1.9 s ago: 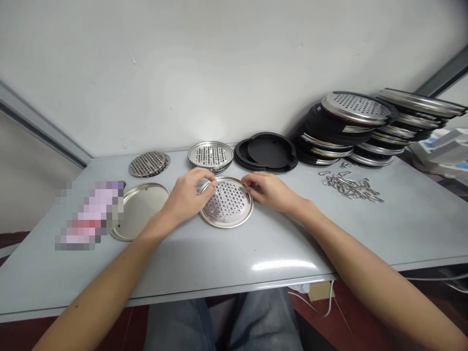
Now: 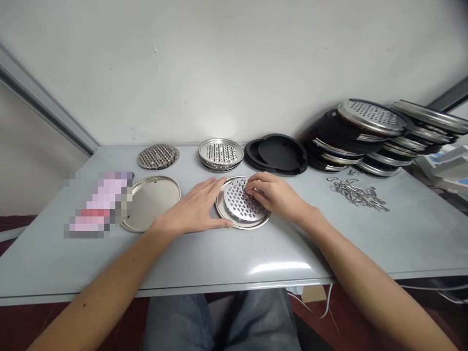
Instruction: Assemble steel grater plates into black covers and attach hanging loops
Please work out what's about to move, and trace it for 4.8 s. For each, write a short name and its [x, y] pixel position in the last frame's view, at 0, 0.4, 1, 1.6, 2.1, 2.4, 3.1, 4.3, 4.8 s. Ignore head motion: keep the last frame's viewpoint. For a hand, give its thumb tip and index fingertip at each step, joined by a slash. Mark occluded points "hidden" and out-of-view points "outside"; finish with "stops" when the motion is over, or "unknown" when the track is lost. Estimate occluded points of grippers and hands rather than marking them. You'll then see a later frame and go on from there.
round rimmed steel plate: [243, 203] [242, 204] [243, 204] [244, 203] [244, 203] [244, 204] [245, 204] [253, 211] [255, 211]
shiny perforated grater disc: [245, 199] [241, 202] [243, 202] [243, 201] [243, 201] [243, 202] [244, 202] [251, 211] [253, 211]

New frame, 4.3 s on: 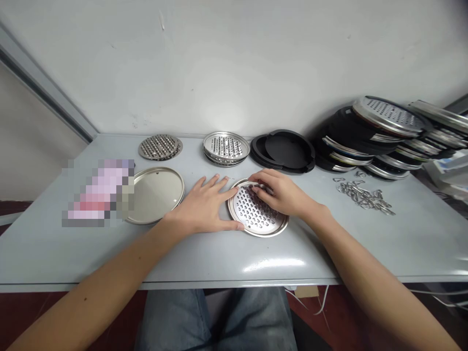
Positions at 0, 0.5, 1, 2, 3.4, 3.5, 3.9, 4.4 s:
round rimmed steel plate: [258, 208] [260, 208] [261, 209] [263, 213] [267, 218] [267, 218] [247, 199] [242, 192]
shiny perforated grater disc: [256, 208] [258, 207] [258, 208] [260, 212] [264, 218] [264, 218] [244, 198] [240, 191]
right hand: [256, 190]/[249, 185] [253, 188]/[245, 186] [253, 190]/[245, 187] [257, 194]/[247, 190] [262, 201]/[255, 201] [262, 202]/[254, 200] [259, 193]/[247, 182] [254, 190]/[245, 182]

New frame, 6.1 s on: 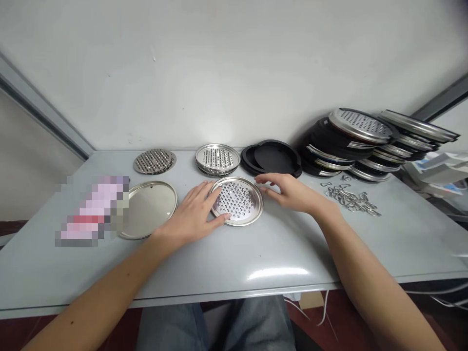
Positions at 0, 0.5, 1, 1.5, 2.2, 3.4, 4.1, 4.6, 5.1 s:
round rimmed steel plate: [236, 202] [235, 204] [235, 205] [236, 204] [236, 204] [238, 204] [227, 210] [228, 211] [230, 213]
shiny perforated grater disc: [235, 201] [235, 203] [235, 204] [234, 203] [235, 203] [237, 204] [225, 209] [226, 210] [228, 212]
left hand: [227, 215]/[221, 189] [233, 231]/[229, 198] [233, 231]/[230, 199] [229, 216]/[225, 200] [227, 215]/[226, 200] [229, 228]/[227, 202] [225, 236]/[226, 201] [227, 237]/[228, 205] [229, 241]/[230, 206]
right hand: [263, 189]/[252, 182] [260, 194]/[248, 191] [256, 193]/[248, 189] [250, 200]/[240, 195] [250, 200]/[240, 195] [262, 192]/[245, 192] [251, 197]/[236, 192] [249, 197]/[236, 191] [248, 194]/[236, 191]

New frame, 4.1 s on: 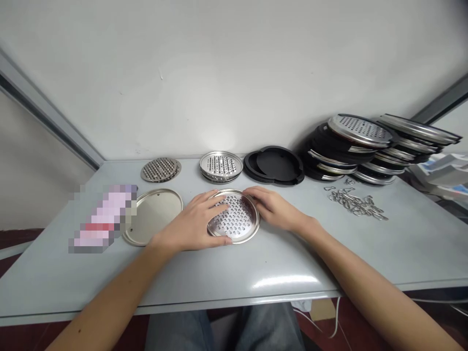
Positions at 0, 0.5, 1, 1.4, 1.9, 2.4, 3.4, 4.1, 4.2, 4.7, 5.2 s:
round rimmed steel plate: [232, 216] [233, 217] [235, 219] [235, 210] [233, 208] [236, 207] [270, 210] stops
shiny perforated grater disc: [230, 215] [231, 216] [233, 218] [233, 209] [232, 208] [234, 208] [269, 209] [268, 215] stops
round rimmed steel plate: [153, 216] [153, 216] [153, 216] [153, 216] [153, 216] [155, 214] [170, 195] [213, 216] stops
left hand: [231, 242]/[231, 207] [233, 243]/[233, 211] [235, 247]/[235, 212] [231, 232]/[228, 198] [209, 203]/[206, 185] [165, 178]/[160, 173] [150, 175]/[153, 169] [197, 195]/[201, 194] [196, 193]/[199, 192] [164, 179]/[162, 168] [158, 173]/[158, 166]
right hand: [256, 203]/[240, 198] [253, 203]/[240, 197] [253, 200]/[241, 197] [238, 178]/[232, 171] [232, 180]/[228, 174] [248, 202]/[241, 187] [278, 189]/[276, 184] [264, 197]/[257, 196] [261, 199]/[254, 198] [218, 201]/[209, 198] [228, 196]/[219, 193]

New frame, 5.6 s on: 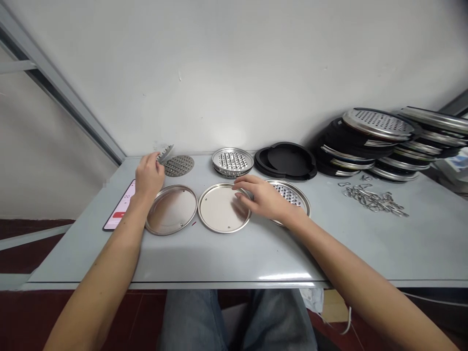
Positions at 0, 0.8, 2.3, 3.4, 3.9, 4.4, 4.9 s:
dull perforated grater disc: [162, 156] [157, 153] [233, 190] [234, 193] [235, 189] [233, 194] [232, 200]
left hand: [159, 163]/[163, 153] [147, 158]/[153, 150] [221, 204]/[232, 204] [227, 208]/[234, 214] [220, 208]/[231, 199] [207, 182]/[201, 171] [209, 182]/[203, 173]
right hand: [239, 194]/[231, 191] [240, 194]/[232, 193] [245, 188]/[242, 188] [246, 193]/[245, 194] [251, 190]/[248, 193] [248, 192]/[245, 196] [245, 194]/[244, 200]

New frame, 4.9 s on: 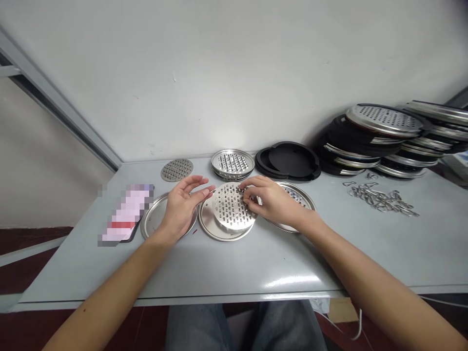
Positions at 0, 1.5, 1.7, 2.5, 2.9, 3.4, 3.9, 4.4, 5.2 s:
left hand: [210, 189]/[203, 179] [202, 188]/[200, 180] [201, 188]/[200, 180] [206, 193]/[200, 180] [208, 206]/[211, 188] [219, 242]/[224, 198] [218, 239]/[223, 197] [224, 236]/[230, 203] [227, 236]/[227, 202]
right hand: [247, 199]/[247, 205] [243, 205]/[243, 210] [244, 205]/[243, 210] [244, 207]/[243, 212] [246, 207]/[244, 212] [243, 205]/[241, 210] [241, 207]/[240, 212] [252, 191]/[244, 188] [251, 201]/[243, 200]

